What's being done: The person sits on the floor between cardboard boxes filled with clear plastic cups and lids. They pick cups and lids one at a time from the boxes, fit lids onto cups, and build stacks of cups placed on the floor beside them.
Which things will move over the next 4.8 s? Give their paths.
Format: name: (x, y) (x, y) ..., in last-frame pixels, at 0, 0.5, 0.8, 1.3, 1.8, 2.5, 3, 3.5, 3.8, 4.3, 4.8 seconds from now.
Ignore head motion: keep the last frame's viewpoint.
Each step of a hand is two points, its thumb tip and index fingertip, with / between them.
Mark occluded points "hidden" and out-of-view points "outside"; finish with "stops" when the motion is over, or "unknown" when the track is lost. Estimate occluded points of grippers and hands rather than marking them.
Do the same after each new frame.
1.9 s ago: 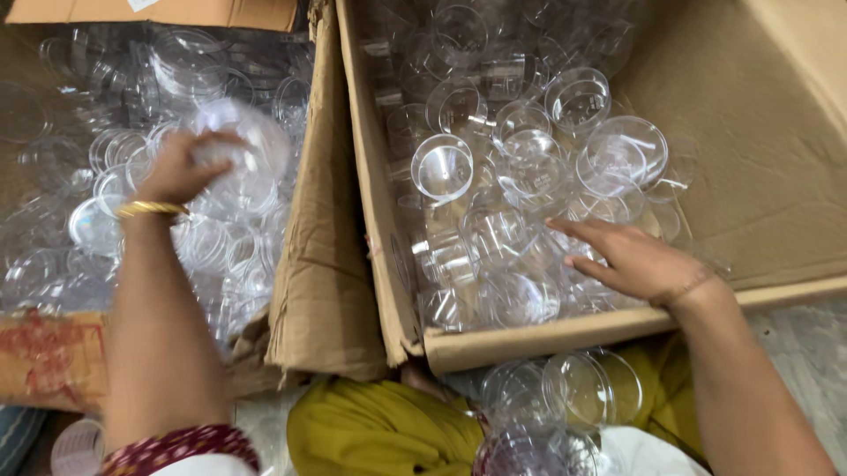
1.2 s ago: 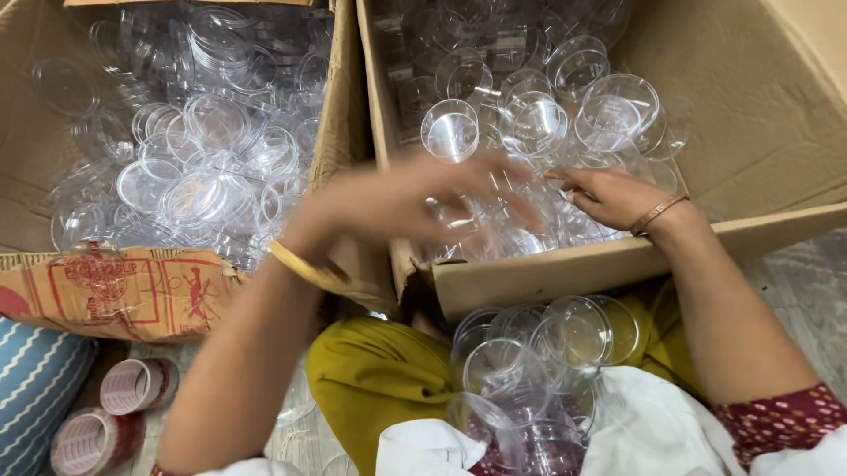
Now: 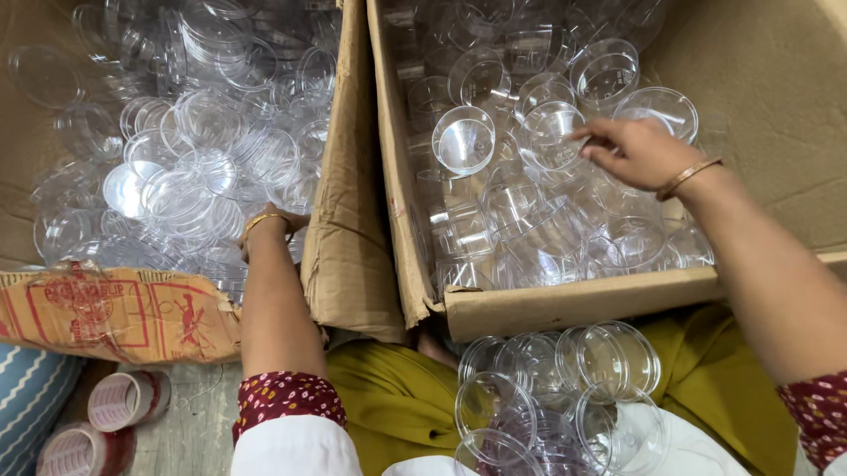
bunch of clear plastic lids: hidden hidden hidden hidden hidden (276, 245) (272, 255) (398, 258) (642, 466) stops
clear plastic cup: hidden hidden hidden hidden hidden hidden hidden hidden hidden (517, 240) (510, 171)
left hand: (318, 214)/(274, 218) (317, 231)/(282, 204) (325, 235)/(314, 218) (307, 252)/(278, 250) (273, 251)/(256, 260) (315, 242)/(281, 253) (297, 237)/(267, 250) (397, 280)/(406, 223) (613, 402)/(649, 335) (566, 208)/(534, 203) (476, 143)/(503, 140)
right hand: (584, 154)/(573, 137) (595, 138)/(588, 119) (601, 140)/(595, 123) (568, 197)/(562, 180) (576, 191)/(570, 175) (576, 192)/(571, 177) (579, 186)/(574, 173) (591, 188)/(585, 177) (593, 192)/(585, 179) (592, 187)/(584, 177) (704, 195)/(691, 185)

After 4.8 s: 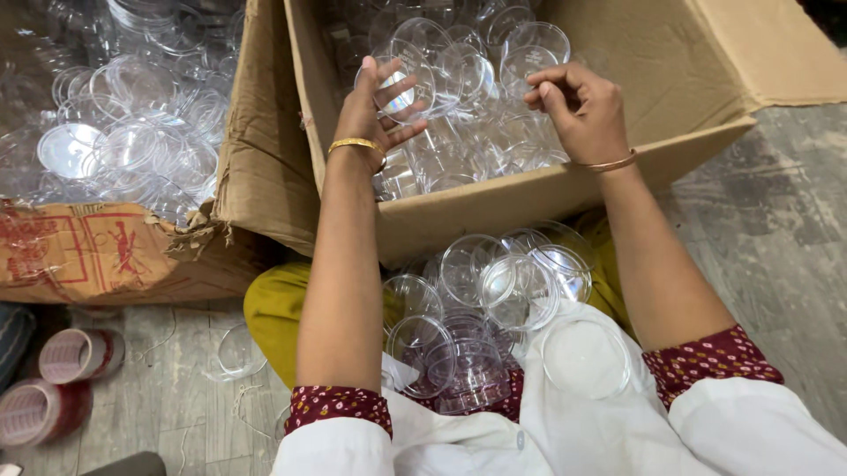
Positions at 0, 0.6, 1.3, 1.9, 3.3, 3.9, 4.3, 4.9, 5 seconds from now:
clear plastic cup: (404, 90) (428, 68) (412, 109) (415, 113) (416, 127) (434, 106) (749, 166) (697, 270) (696, 271)
clear plastic lid: hidden (566, 265) (439, 90) (439, 105) (442, 123) (459, 108) (800, 141) (710, 266) (707, 269)
left hand: (365, 59)/(397, 64) (352, 58)/(393, 44) (384, 85)/(394, 72) (386, 86)/(393, 85) (395, 86)/(404, 96) (384, 71)/(393, 33) (415, 109)/(419, 98) (444, 112)/(436, 100) (440, 118)/(429, 99)
right hand: (544, 82)/(534, 76) (558, 280)/(547, 231) (433, 127)/(444, 90) (437, 136)/(451, 84) (421, 168)/(434, 67) (475, 82)/(460, 62) (757, 206)/(828, 143) (669, 254)/(747, 234) (673, 236)/(723, 218)

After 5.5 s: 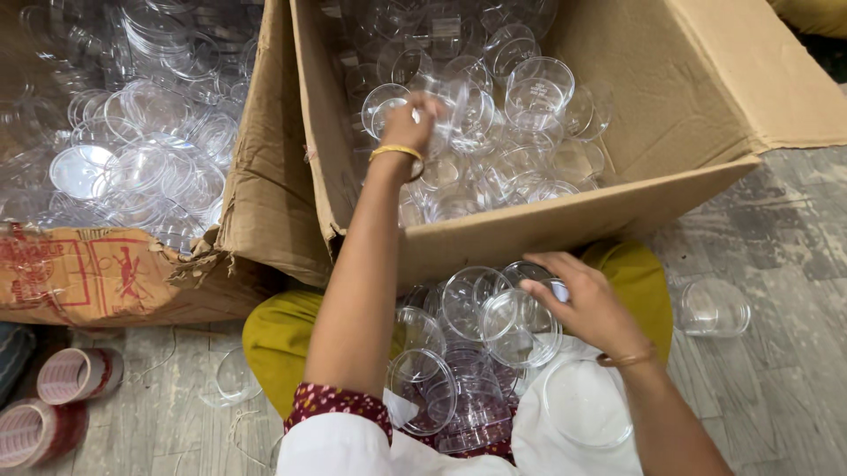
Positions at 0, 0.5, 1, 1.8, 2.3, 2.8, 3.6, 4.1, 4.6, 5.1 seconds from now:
clear plastic cup: (443, 108) (412, 98) (388, 136) (411, 156) (411, 158) (412, 161) (423, 158) (425, 160) (413, 145) (442, 169)
clear plastic lid: (536, 288) (517, 292) (446, 129) (439, 150) (437, 152) (438, 154) (459, 154) (455, 157) (440, 155) (462, 149)
left hand: (432, 103)/(436, 109) (375, 108)/(362, 97) (354, 108)/(377, 92) (392, 116)/(403, 124) (391, 119)/(403, 119) (390, 122)/(406, 126) (446, 164)/(414, 92) (452, 162)/(423, 109) (377, 109)/(386, 123) (419, 131)/(427, 101)
right hand: (524, 287)/(531, 255) (485, 305)/(473, 282) (426, 160)/(444, 113) (417, 190)/(438, 98) (419, 190)/(438, 104) (416, 195)/(433, 109) (456, 149)/(457, 100) (454, 137)/(457, 109) (415, 192)/(431, 109) (454, 183)/(474, 140)

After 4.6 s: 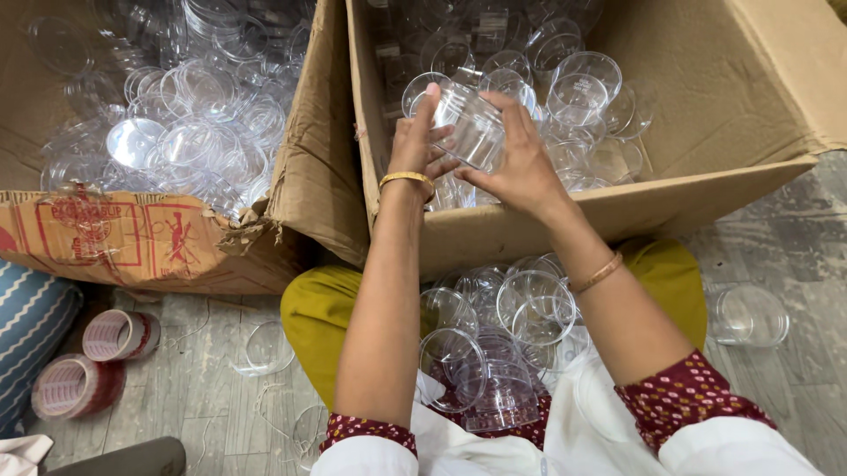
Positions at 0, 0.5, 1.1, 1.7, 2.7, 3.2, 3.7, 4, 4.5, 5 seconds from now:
clear plastic cup: (466, 126) (498, 147) (773, 316) (775, 312) (788, 309) stops
clear plastic lid: (490, 138) (519, 130) (790, 317) (795, 310) (803, 310) stops
clear plastic cup: hidden hidden hidden hidden (519, 183) (483, 147) (413, 113) (409, 104) (433, 109) (467, 128)
clear plastic lid: hidden hidden hidden hidden hidden hidden hidden (449, 303) (543, 37) (501, 119)
left hand: (429, 91)/(432, 108) (471, 113)/(479, 85) (443, 116)/(449, 111) (449, 119)/(454, 112) (430, 108)/(423, 96) (467, 100)/(461, 93) (391, 87)/(386, 93) (369, 86)/(374, 95) (397, 84)/(401, 85) (456, 119)/(441, 86)
right hand: (459, 175)/(483, 92) (503, 166)/(524, 125) (736, 320)/(801, 308) (739, 314)/(810, 299) (521, 182)/(508, 186) (500, 126)/(493, 118) (490, 134)/(490, 137) (444, 276)/(450, 267) (571, 40)/(584, 21) (493, 155)/(509, 101)

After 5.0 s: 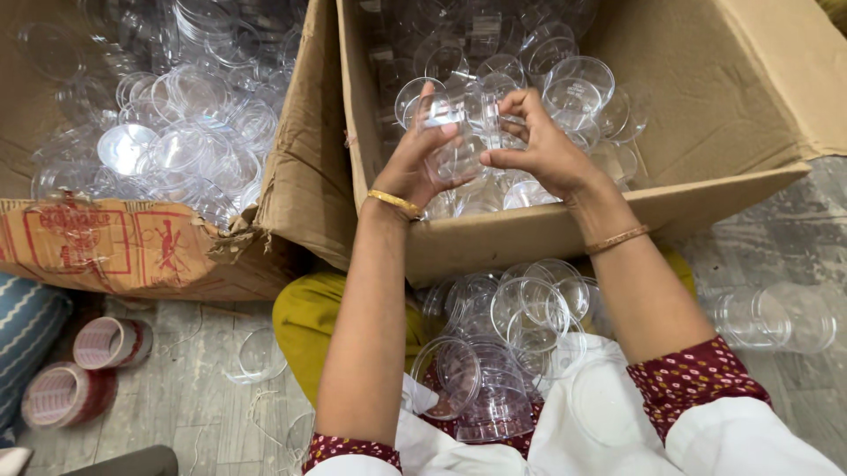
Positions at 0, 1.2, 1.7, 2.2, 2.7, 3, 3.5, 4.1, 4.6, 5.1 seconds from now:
clear plastic cup: (457, 135) (454, 131) (453, 134) (451, 139) (452, 143) (454, 141) (481, 125) (833, 317) (823, 307) (829, 311)
clear plastic lid: (491, 126) (481, 130) (478, 132) (476, 137) (476, 141) (478, 139) (508, 125) outside (844, 307) (843, 311)
left hand: (444, 127)/(431, 93) (430, 101)/(440, 117) (430, 101)/(443, 116) (429, 100)/(439, 116) (426, 103)/(437, 114) (435, 103)/(437, 111) (431, 104)/(448, 95) (447, 132)/(455, 123) (461, 145)/(463, 131) (465, 152)/(466, 138)
right hand: (483, 162)/(500, 108) (463, 182)/(477, 79) (462, 185)/(474, 81) (460, 186)/(474, 87) (461, 190)/(469, 94) (461, 191)/(473, 93) (482, 172)/(521, 66) (782, 317)/outside (776, 306)/(846, 298) (780, 293)/outside

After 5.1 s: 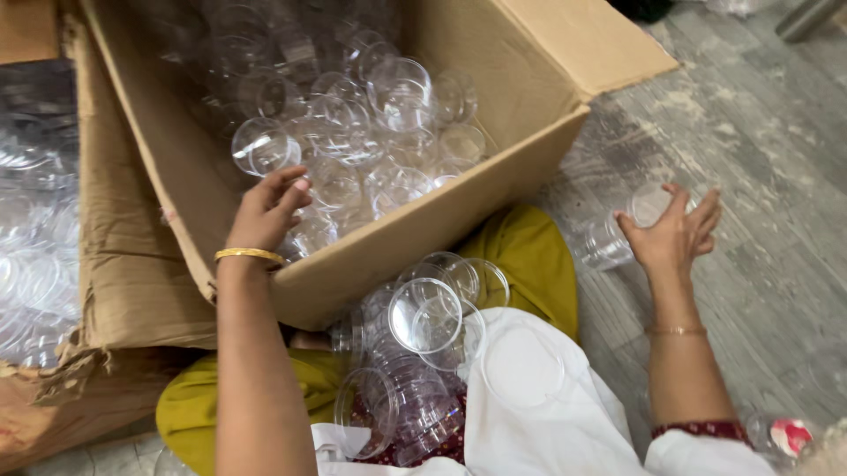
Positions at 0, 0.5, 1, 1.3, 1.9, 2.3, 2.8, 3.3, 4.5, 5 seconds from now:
clear plastic cup: (400, 93) (399, 92) (272, 162) (255, 153) (262, 171) (264, 164) (278, 164) (281, 167) (288, 176) (302, 168)
clear plastic lid: (425, 315) (425, 315) (425, 315) (423, 316) (361, 121) (294, 156) (311, 148) (308, 157) (322, 168) (335, 159)
left hand: (305, 185)/(305, 170) (318, 191)/(319, 181) (252, 148)/(203, 132) (204, 145)/(187, 136) (191, 152)/(229, 137) (216, 160)/(230, 139) (235, 152)/(246, 142) (241, 151)/(267, 152) (215, 151)/(261, 141) (228, 159)/(237, 138)
right hand: (618, 213)/(668, 181) (394, 142)/(389, 134) (321, 165)/(304, 149) (382, 290)/(374, 270) (360, 210)/(354, 80) (298, 198)/(311, 178) (296, 192)/(315, 87) (293, 211)/(283, 116) (302, 180)/(298, 131) (313, 169)/(310, 107)

